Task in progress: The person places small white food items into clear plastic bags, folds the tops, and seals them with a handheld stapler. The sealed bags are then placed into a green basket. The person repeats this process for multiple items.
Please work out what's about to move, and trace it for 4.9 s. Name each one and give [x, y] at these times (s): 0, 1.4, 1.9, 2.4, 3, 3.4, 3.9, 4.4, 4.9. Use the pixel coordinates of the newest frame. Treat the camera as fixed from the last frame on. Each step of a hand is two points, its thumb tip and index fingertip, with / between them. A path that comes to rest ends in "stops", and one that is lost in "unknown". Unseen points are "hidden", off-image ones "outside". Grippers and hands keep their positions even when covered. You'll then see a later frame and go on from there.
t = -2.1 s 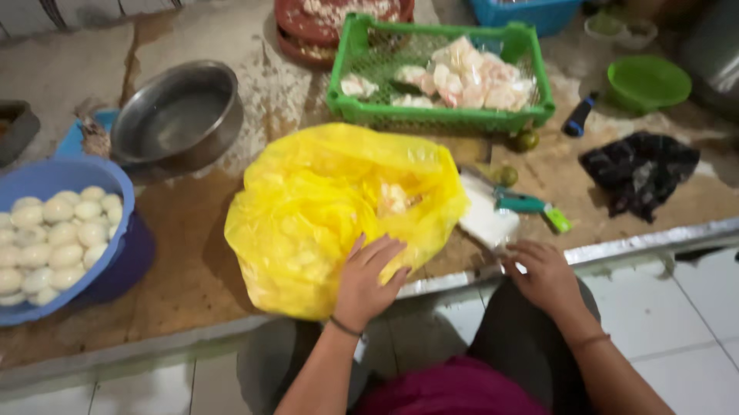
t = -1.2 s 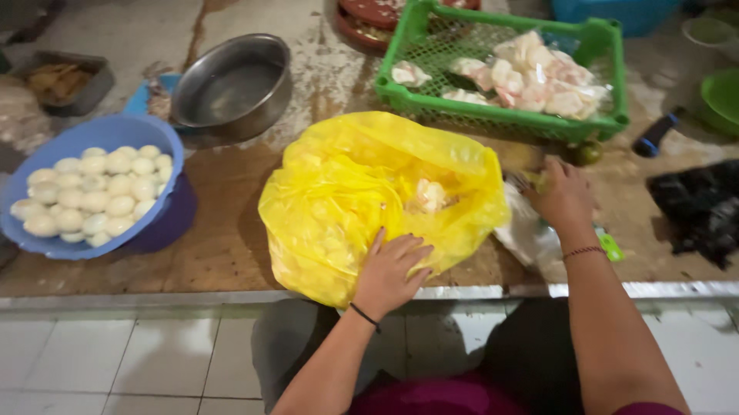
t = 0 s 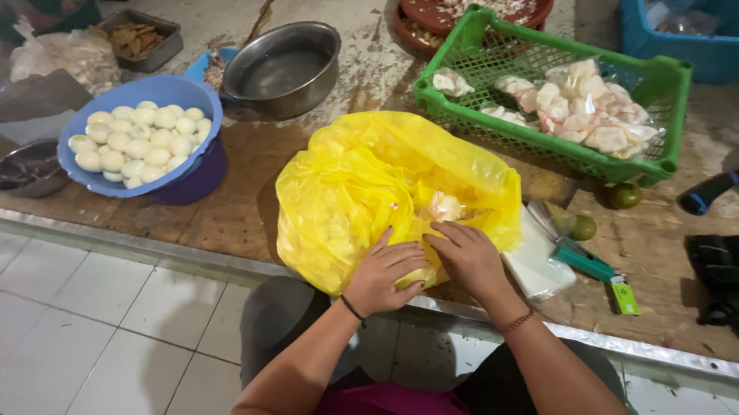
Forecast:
small clear bag of white food: hidden [520, 108] [407, 289] [364, 311] [362, 363] [371, 358] [377, 349] [372, 358] [350, 363]
left hand: [420, 282]/[425, 264] [401, 260]/[395, 233] [415, 275]/[421, 237] [377, 291]/[376, 260] [362, 328]/[370, 325] [364, 319]/[374, 315] [369, 319]/[374, 312] [359, 326]/[366, 321] [332, 335]/[338, 328]
right hand: [437, 254]/[424, 235] [555, 89]/[557, 86] [443, 259]/[438, 242] [380, 312]/[363, 283] [383, 332]/[373, 320] [394, 314]/[389, 304] [377, 313]/[373, 306] [399, 317]/[394, 312] [383, 325]/[380, 320]

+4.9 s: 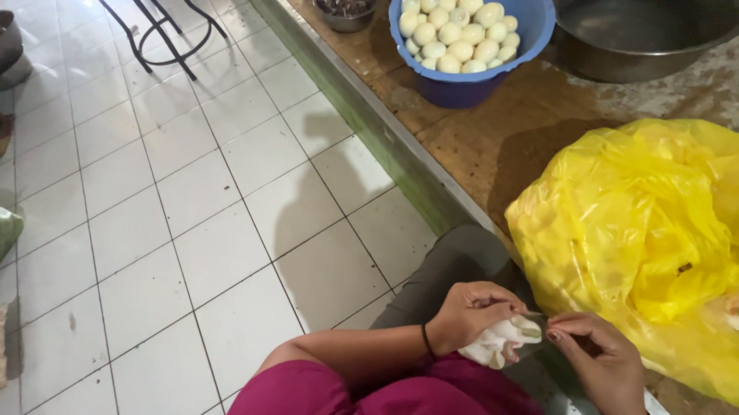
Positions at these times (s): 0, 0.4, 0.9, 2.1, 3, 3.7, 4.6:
left hand: [511, 309]/[520, 307] [508, 304]/[515, 308] [520, 317]/[518, 315] [501, 299]/[506, 296] [500, 304]/[504, 303] [499, 299]/[503, 296] [503, 306]/[510, 303]
right hand: [555, 338]/[556, 332] [557, 335]/[564, 325] [553, 335]/[566, 319] [536, 324]/[529, 309] [535, 328]/[531, 312] [540, 325]/[534, 311] [541, 329]/[537, 316]

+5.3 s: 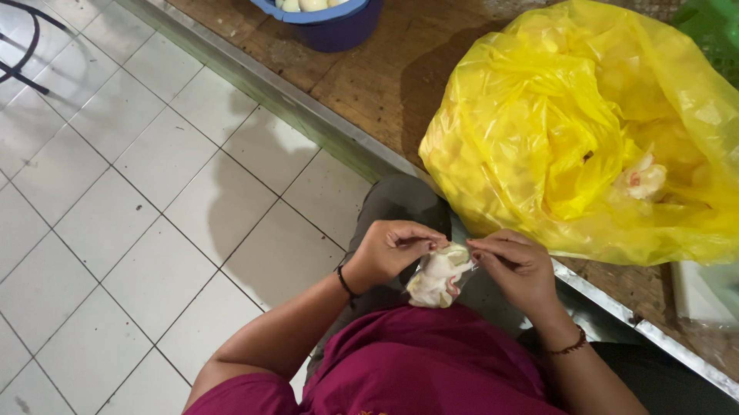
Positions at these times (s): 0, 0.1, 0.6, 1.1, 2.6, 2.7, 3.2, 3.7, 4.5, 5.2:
small clear bag of white food: [440, 276] [439, 275] [439, 277] [440, 281] [442, 274] [441, 275] [443, 279] [444, 285] [445, 290] [457, 287]
left hand: [430, 245]/[441, 239] [429, 244]/[440, 238] [426, 246]/[436, 240] [448, 253]/[446, 250] [432, 247]/[440, 246] [429, 250]/[440, 249] [448, 257]/[466, 246] [456, 260]/[462, 255] [459, 269]/[460, 266] [464, 275]/[465, 267]
right hand: [481, 256]/[472, 242] [481, 256]/[472, 242] [480, 259]/[473, 249] [480, 261]/[472, 252] [488, 255]/[478, 249] [488, 256]/[477, 249] [482, 257]/[474, 251] [482, 259]/[473, 253] [481, 266]/[476, 252] [483, 274]/[480, 263]

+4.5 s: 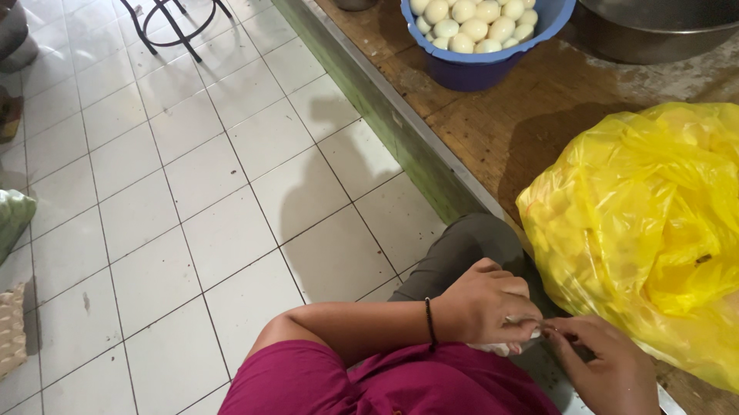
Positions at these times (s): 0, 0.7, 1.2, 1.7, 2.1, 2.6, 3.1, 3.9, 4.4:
small clear bag of white food: [506, 345] [520, 346] [511, 349] [517, 345] [519, 341] [587, 360] [579, 338] hidden hidden
teal handheld stapler: hidden hidden hidden hidden hidden outside outside [711, 371] [621, 317]
left hand: [529, 329]/[530, 327] [533, 336]/[536, 330] [526, 337]/[526, 331] [526, 338]/[529, 333] [545, 308]/[547, 303] [639, 330]/[639, 325] [638, 319]/[641, 315] [590, 291]/[580, 282] [581, 298]/[572, 290]
right hand: [550, 335]/[549, 319] [550, 344]/[551, 331] [548, 342]/[547, 329] [552, 339]/[553, 326] [619, 409]/[636, 379] outside outside [678, 393]/[724, 343] [609, 344]/[635, 309]

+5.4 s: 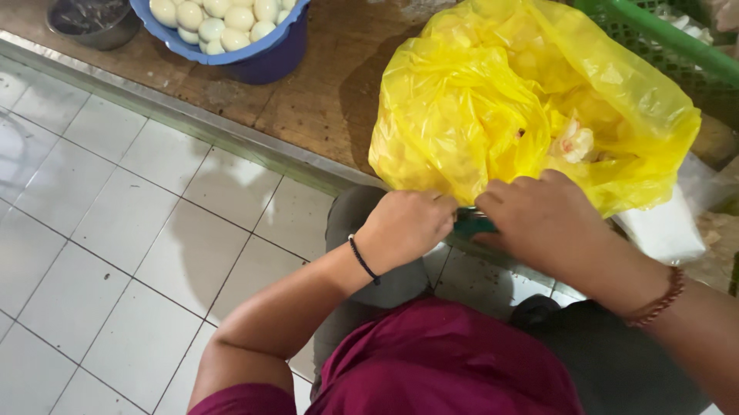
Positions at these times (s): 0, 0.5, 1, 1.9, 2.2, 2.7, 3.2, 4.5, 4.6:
small clear bag of white food: hidden [428, 263] [454, 282] [461, 278] [464, 274] [442, 276] [421, 274] [444, 265] [445, 265]
teal handheld stapler: [473, 221] [510, 213] [530, 238] [522, 234] [521, 234] [500, 230] [478, 233] [515, 235] [496, 250]
left hand: [452, 219]/[443, 218] [465, 225]/[464, 220] [481, 246]/[479, 239] [489, 243]/[486, 230] [485, 261]/[482, 260] [468, 251]/[464, 238] [435, 242]/[440, 226] [443, 249]/[441, 250] [445, 252]/[442, 250]
right hand: [482, 249]/[489, 211] [487, 233]/[492, 215] [505, 253]/[509, 241] [509, 246]/[510, 222] [512, 249]/[508, 223] [490, 247]/[487, 220] [465, 249]/[467, 233] [506, 261]/[507, 221] [490, 275]/[492, 230]

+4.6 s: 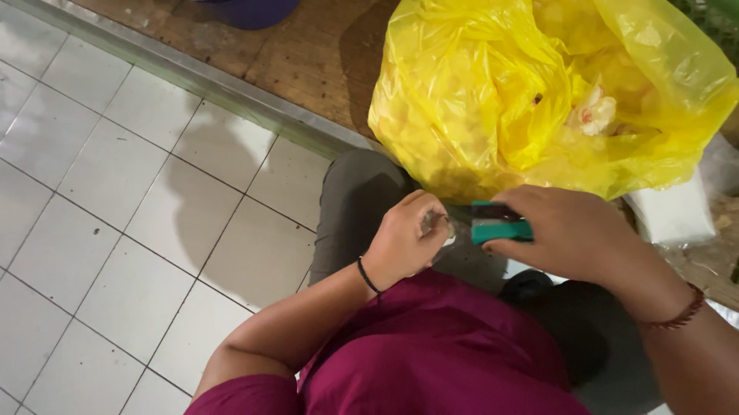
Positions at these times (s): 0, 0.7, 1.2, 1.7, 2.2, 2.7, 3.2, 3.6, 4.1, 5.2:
small clear bag of white food: [445, 236] [449, 242] hidden hidden hidden [452, 249] [436, 250] [438, 253] [450, 242] [443, 246]
teal handheld stapler: [500, 224] [473, 234] [468, 239] [466, 245] [465, 242] [469, 220] [478, 203] [467, 209] [503, 223] [468, 237]
left hand: [445, 223]/[442, 221] [444, 230]/[447, 225] [448, 240]/[450, 227] [451, 248]/[452, 235] [451, 249]/[450, 238] [446, 234]/[445, 215] [439, 224]/[443, 217] [439, 227]/[447, 219] [441, 224]/[446, 218] [457, 255]/[457, 217]
right hand: [490, 249]/[497, 202] [475, 254]/[484, 223] [472, 257]/[478, 224] [475, 260]/[468, 228] [472, 258]/[469, 233] [461, 238]/[463, 206] [460, 229]/[463, 203] [454, 229]/[456, 202] [489, 255]/[498, 209] [475, 251]/[477, 226]

